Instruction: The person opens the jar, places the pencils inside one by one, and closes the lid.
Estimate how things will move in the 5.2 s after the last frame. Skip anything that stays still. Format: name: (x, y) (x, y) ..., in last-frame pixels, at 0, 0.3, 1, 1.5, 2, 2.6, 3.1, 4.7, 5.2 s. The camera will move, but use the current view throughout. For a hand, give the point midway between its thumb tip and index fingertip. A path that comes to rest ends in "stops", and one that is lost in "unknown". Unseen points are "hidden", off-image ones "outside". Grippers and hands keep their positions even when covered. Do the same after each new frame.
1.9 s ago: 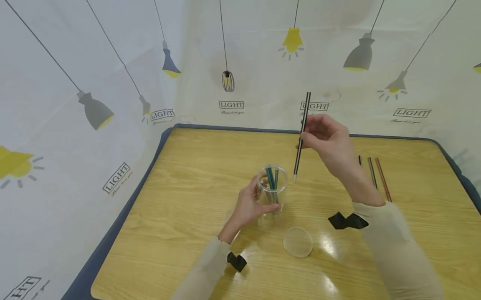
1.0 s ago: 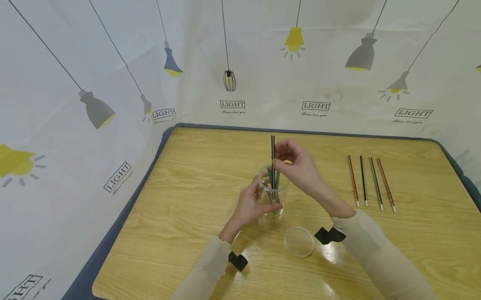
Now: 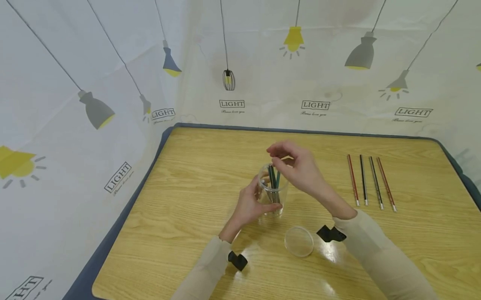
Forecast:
red striped pencil: (353, 179) (353, 179) (353, 179) (353, 179) (351, 182) (324, 154) (296, 142) hidden hidden
right hand: (269, 157) (267, 168) (319, 146) (348, 170) (345, 170) (317, 142) (292, 132) (352, 155) (356, 172)

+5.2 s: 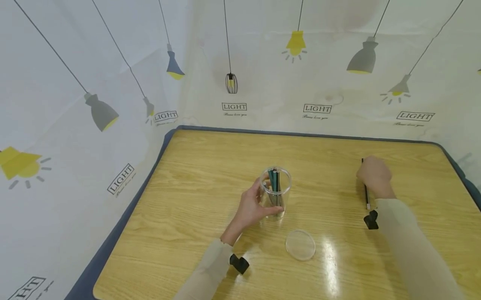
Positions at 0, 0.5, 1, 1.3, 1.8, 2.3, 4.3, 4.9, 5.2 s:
dark blue striped pencil: (365, 184) (362, 183) (320, 152) (300, 142) (282, 155) (276, 191) hidden hidden hidden
black striped pencil: (380, 176) (380, 176) (380, 176) (380, 176) (380, 176) (380, 176) (368, 183) (317, 145) (292, 147)
right hand: (358, 175) (355, 176) (314, 141) (299, 134) (281, 153) (282, 152) (360, 174) (315, 138) (292, 145)

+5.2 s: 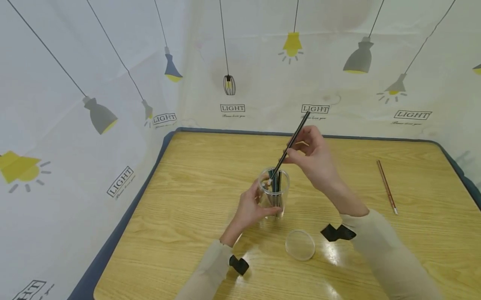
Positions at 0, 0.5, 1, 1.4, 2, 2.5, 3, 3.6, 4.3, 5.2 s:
black striped pencil: (289, 147) (266, 189) (266, 189) (266, 189) (266, 189) (266, 189) (266, 189) hidden hidden hidden
red striped pencil: (387, 187) (387, 187) (387, 187) (387, 187) (387, 184) (358, 170) (303, 138) (277, 163) (273, 193) (273, 193)
right hand: (289, 145) (283, 150) (345, 145) (378, 162) (381, 178) (350, 162) (299, 138) (275, 163) (293, 155) (293, 228)

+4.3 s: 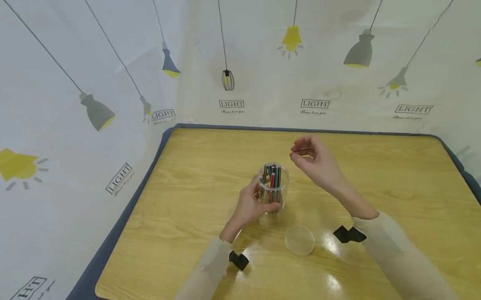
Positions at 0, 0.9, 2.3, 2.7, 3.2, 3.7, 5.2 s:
round clear lid: (299, 240) (300, 238) (274, 177) stops
right hand: (292, 151) (293, 223) (265, 174) (268, 178) (269, 181) (270, 182) (268, 177)

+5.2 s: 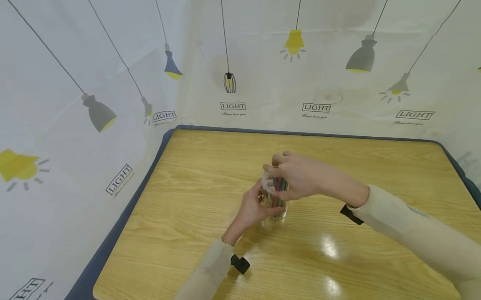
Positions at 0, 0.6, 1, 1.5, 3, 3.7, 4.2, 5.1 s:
clear plastic jar: (274, 197) (274, 198) (275, 199) (275, 198) (276, 196) (276, 196) (277, 198) (281, 188)
round clear lid: (277, 181) (276, 181) (278, 180) (278, 180) (279, 179) (279, 179) (281, 180) (288, 179)
right hand: (269, 180) (272, 185) (275, 188) (265, 169) (274, 174) (273, 177) (275, 181) (283, 180)

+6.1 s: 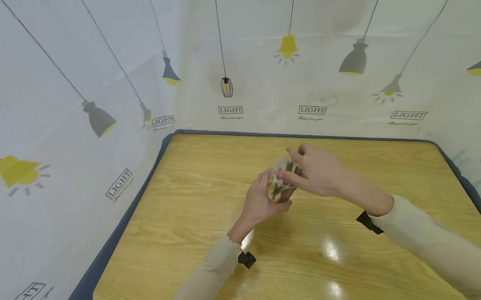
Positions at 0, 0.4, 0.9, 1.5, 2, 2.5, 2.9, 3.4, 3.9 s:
clear plastic jar: (281, 185) (286, 189) (285, 199) (284, 198) (284, 199) (285, 199) (285, 198) (289, 192) (281, 191)
round clear lid: (289, 173) (290, 177) (289, 182) (287, 181) (288, 181) (289, 181) (288, 181) (295, 175) (304, 163)
left hand: (283, 184) (285, 187) (291, 193) (289, 189) (290, 190) (290, 190) (290, 189) (290, 187) (283, 186)
right hand: (282, 165) (286, 177) (288, 187) (270, 177) (279, 179) (280, 178) (276, 183) (284, 178) (290, 164)

